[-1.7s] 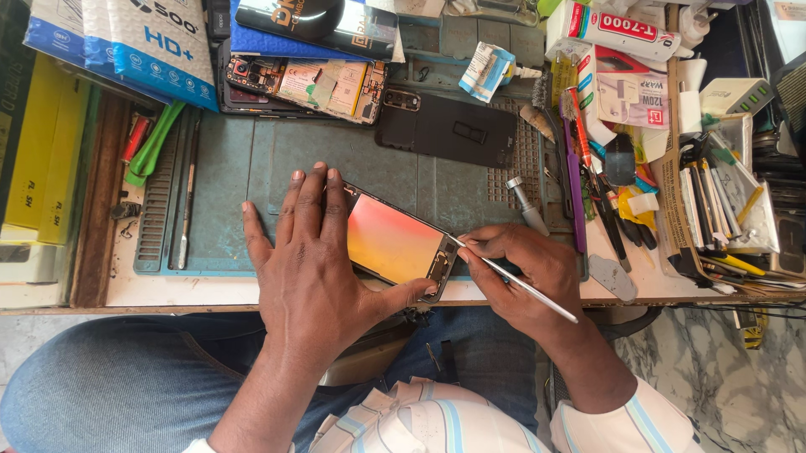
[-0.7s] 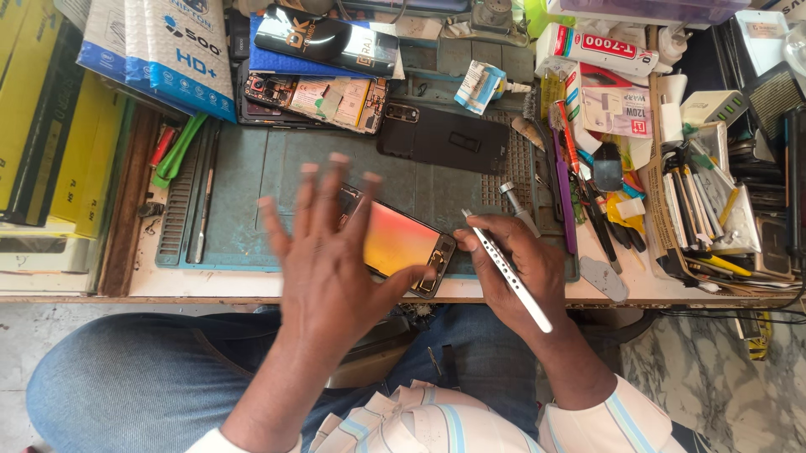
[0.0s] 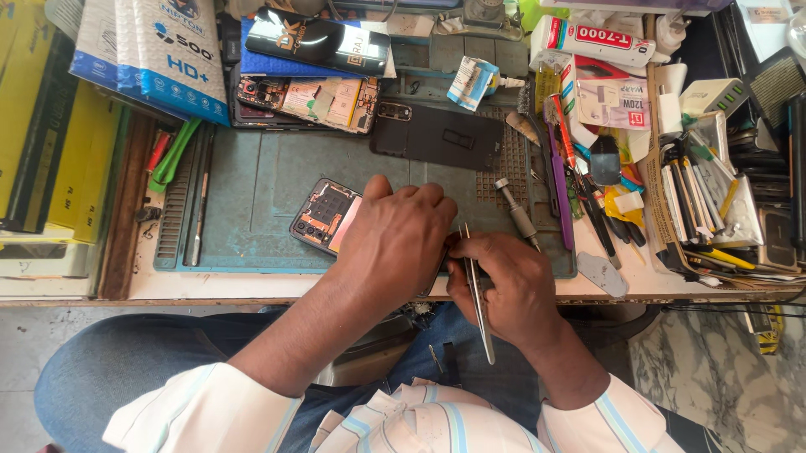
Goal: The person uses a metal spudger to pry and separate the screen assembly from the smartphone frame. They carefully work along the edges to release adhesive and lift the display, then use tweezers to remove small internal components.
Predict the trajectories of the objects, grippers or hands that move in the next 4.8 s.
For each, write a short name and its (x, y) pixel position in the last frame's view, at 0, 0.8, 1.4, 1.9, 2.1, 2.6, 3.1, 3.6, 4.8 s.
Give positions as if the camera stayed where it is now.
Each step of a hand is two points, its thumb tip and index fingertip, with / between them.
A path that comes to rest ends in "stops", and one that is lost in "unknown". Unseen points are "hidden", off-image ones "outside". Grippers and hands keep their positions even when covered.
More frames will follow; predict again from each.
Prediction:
left hand: (441, 242)/(435, 229) (416, 202)/(416, 192) (259, 61)/(265, 75) (297, 111)/(300, 106) (376, 215)/(366, 196) (368, 190)/(365, 193) (297, 120)/(293, 125) (222, 105)/(223, 106) unknown
right hand: (456, 266)/(459, 250) (445, 263)/(457, 251) (444, 265)/(453, 254) (445, 265)/(453, 254) (443, 266)/(451, 255) (443, 266)/(450, 253) (444, 268)/(451, 255) (443, 267)/(451, 256) (433, 268)/(441, 255)

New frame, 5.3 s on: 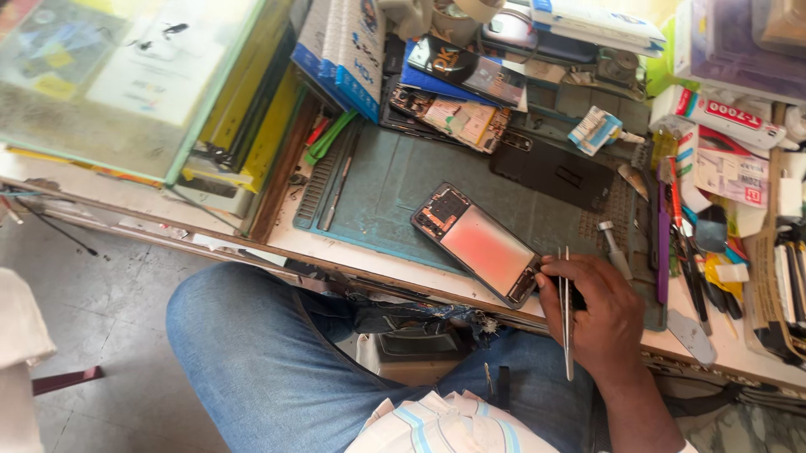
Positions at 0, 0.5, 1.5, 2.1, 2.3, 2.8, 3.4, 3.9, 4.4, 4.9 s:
silver metal tweezers: (565, 312) (609, 310) (541, 217) (527, 225) (539, 222) (531, 225) (535, 224) (529, 224) (535, 221) (535, 219)
right hand: (540, 277)/(550, 266) (571, 265)/(579, 237) (505, 215)/(506, 208) (496, 215)/(501, 209) (501, 215)/(507, 212) (496, 215)/(503, 208) (499, 216)/(502, 209) (492, 214)/(496, 205) (497, 211)/(502, 205) (496, 209)/(501, 202)

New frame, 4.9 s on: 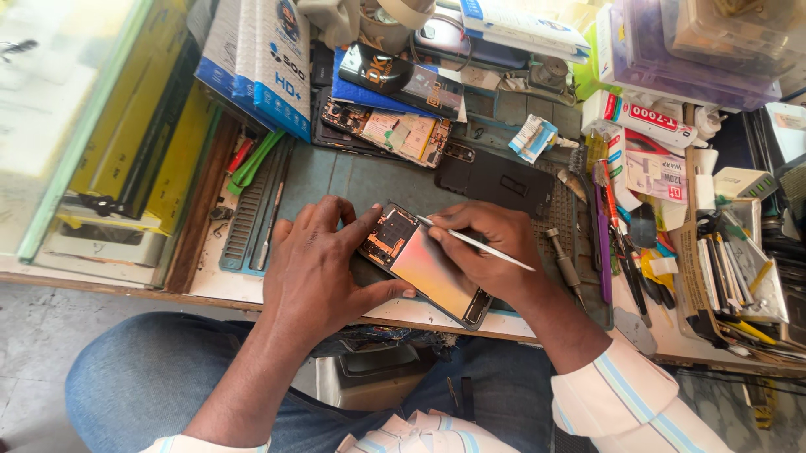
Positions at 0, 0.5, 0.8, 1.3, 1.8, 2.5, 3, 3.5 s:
silver metal tweezers: (476, 243) (480, 243) (478, 245) (482, 249) (463, 264) stops
thin black adhesive strip: hidden hidden hidden hidden hidden (391, 199) (377, 188) (339, 142)
left hand: (409, 300)/(377, 205) (421, 222)/(406, 214) (413, 214)/(405, 213) (401, 213)/(400, 210) (405, 211)/(393, 203) (385, 182)/(374, 192) (362, 155)/(368, 170) (328, 131)/(330, 148)
right hand: (436, 235)/(441, 228) (441, 231)/(446, 221) (440, 234)/(445, 222) (441, 236)/(443, 218) (417, 316)/(442, 250) (419, 309)/(447, 254) stops

